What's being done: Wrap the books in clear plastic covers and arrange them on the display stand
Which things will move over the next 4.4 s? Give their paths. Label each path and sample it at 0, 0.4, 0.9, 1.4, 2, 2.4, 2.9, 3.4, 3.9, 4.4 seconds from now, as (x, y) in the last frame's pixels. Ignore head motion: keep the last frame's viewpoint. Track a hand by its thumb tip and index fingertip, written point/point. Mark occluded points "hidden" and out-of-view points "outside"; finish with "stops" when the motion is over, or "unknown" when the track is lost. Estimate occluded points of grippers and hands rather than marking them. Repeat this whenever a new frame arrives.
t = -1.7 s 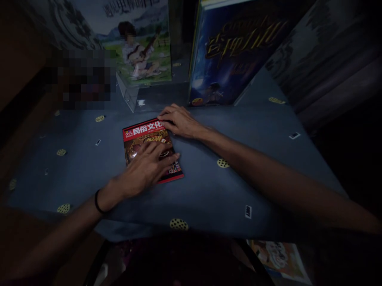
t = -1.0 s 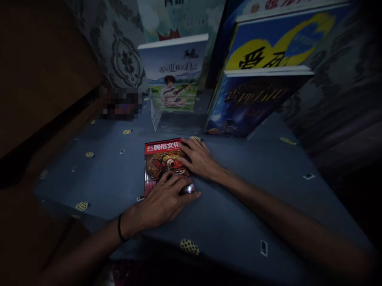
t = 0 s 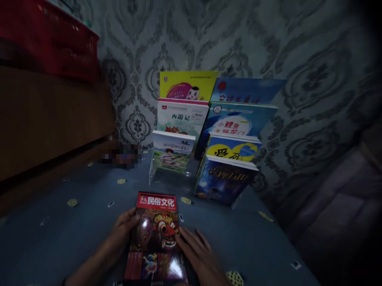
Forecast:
red book with a lion mask cover: (156, 234) (157, 217) (160, 204) (161, 207) (162, 207) (162, 207) (162, 206) (163, 205) (169, 172) (174, 140)
left hand: (144, 214)/(147, 209) (146, 196)/(149, 192) (143, 181)/(153, 186) (150, 195)/(151, 189) (151, 199)/(152, 193) stops
right hand: outside/(171, 235) (176, 247)/(171, 216) (174, 227)/(170, 217) unknown

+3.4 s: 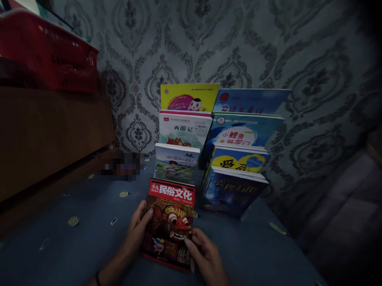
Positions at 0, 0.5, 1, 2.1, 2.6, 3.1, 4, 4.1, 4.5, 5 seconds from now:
red book with a lion mask cover: (169, 223) (175, 188) (177, 153) (176, 156) (177, 158) (177, 160) stops
right hand: (184, 235)/(180, 238) (187, 197)/(186, 201) (188, 168)/(188, 169) (190, 172)/(190, 160) (187, 176)/(191, 162) (187, 174)/(191, 161) (189, 170)/(191, 156) stops

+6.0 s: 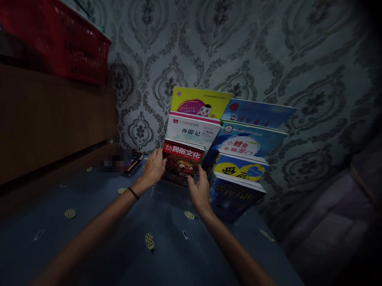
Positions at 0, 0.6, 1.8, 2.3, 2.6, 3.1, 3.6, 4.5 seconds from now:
black book with an orange stripe and barcode: (124, 164) (124, 164) (124, 164) (124, 164) (124, 164) (124, 164) (122, 162) (109, 178)
left hand: (164, 159)/(164, 155) (164, 159)/(165, 155) (158, 162)/(162, 152) (157, 161)/(163, 161) (160, 165)/(167, 165) (156, 167)/(163, 167) (136, 171)/(137, 166) (115, 194)/(116, 188)
right hand: (190, 175)/(196, 162) (191, 175)/(196, 160) (183, 180)/(185, 169) (183, 180)/(185, 169) (184, 179)/(185, 169) (188, 182)/(186, 171) (181, 196)/(176, 184) (172, 217)/(161, 212)

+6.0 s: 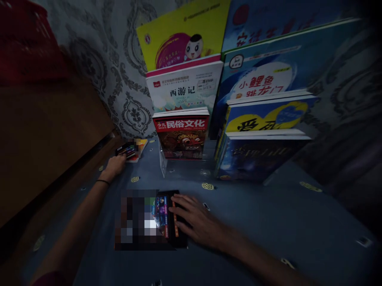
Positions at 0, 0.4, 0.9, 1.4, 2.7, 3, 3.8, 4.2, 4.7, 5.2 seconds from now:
black book with an orange stripe and barcode: (152, 219) (151, 218) (160, 219) (192, 233) (197, 231) (197, 229) (178, 244) (176, 244) (169, 253) (157, 255)
left hand: (122, 160)/(125, 156) (119, 166)/(126, 158) (139, 202)/(140, 190) (174, 223)/(181, 205) (174, 224)/(178, 213) outside/(206, 242) (166, 236)/(172, 222) (167, 227)/(171, 214) (162, 224)/(169, 211) (185, 250)/(180, 219)
right hand: (175, 222)/(168, 210) (175, 221)/(168, 209) (179, 219)/(172, 208) (196, 232)/(185, 222) (210, 223)/(202, 207) (211, 223)/(202, 206) (205, 259)/(199, 259) (178, 250)/(173, 243) (189, 219)/(187, 212) (174, 202)/(163, 194)

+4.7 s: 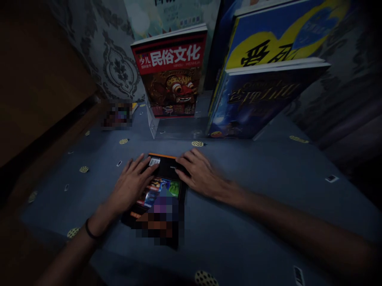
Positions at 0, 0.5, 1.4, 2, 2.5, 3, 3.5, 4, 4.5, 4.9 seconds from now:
black book with an orange stripe and barcode: (157, 199) (147, 201) (150, 192) (153, 193) (153, 193) (157, 194) (154, 193) (158, 194) stops
left hand: (150, 175)/(157, 165) (170, 192)/(167, 170) (180, 195)/(171, 175) (180, 192)/(173, 179) (174, 194)/(172, 192) (180, 194)/(175, 195) (177, 195)/(173, 194) (180, 194)/(174, 195) stops
right hand: (176, 170)/(174, 165) (161, 157)/(151, 151) (199, 180)/(186, 181) (201, 177)/(188, 177) (201, 178)/(190, 179) (199, 182)/(190, 187) (199, 184)/(192, 190) stops

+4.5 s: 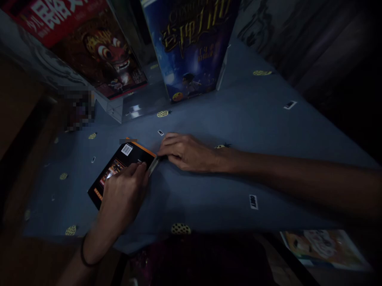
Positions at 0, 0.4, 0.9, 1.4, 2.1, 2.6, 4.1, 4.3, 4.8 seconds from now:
black book with an orange stripe and barcode: (123, 177) (123, 177) (123, 177) (123, 178) (122, 177) (123, 184) (121, 168) stops
left hand: (146, 170)/(146, 170) (147, 171)/(146, 169) (146, 171)/(147, 169) (145, 170)/(146, 171) (146, 171)/(147, 165) (110, 182)/(112, 169) (132, 203)/(132, 181) (130, 198)/(134, 184) (125, 196)/(133, 187)

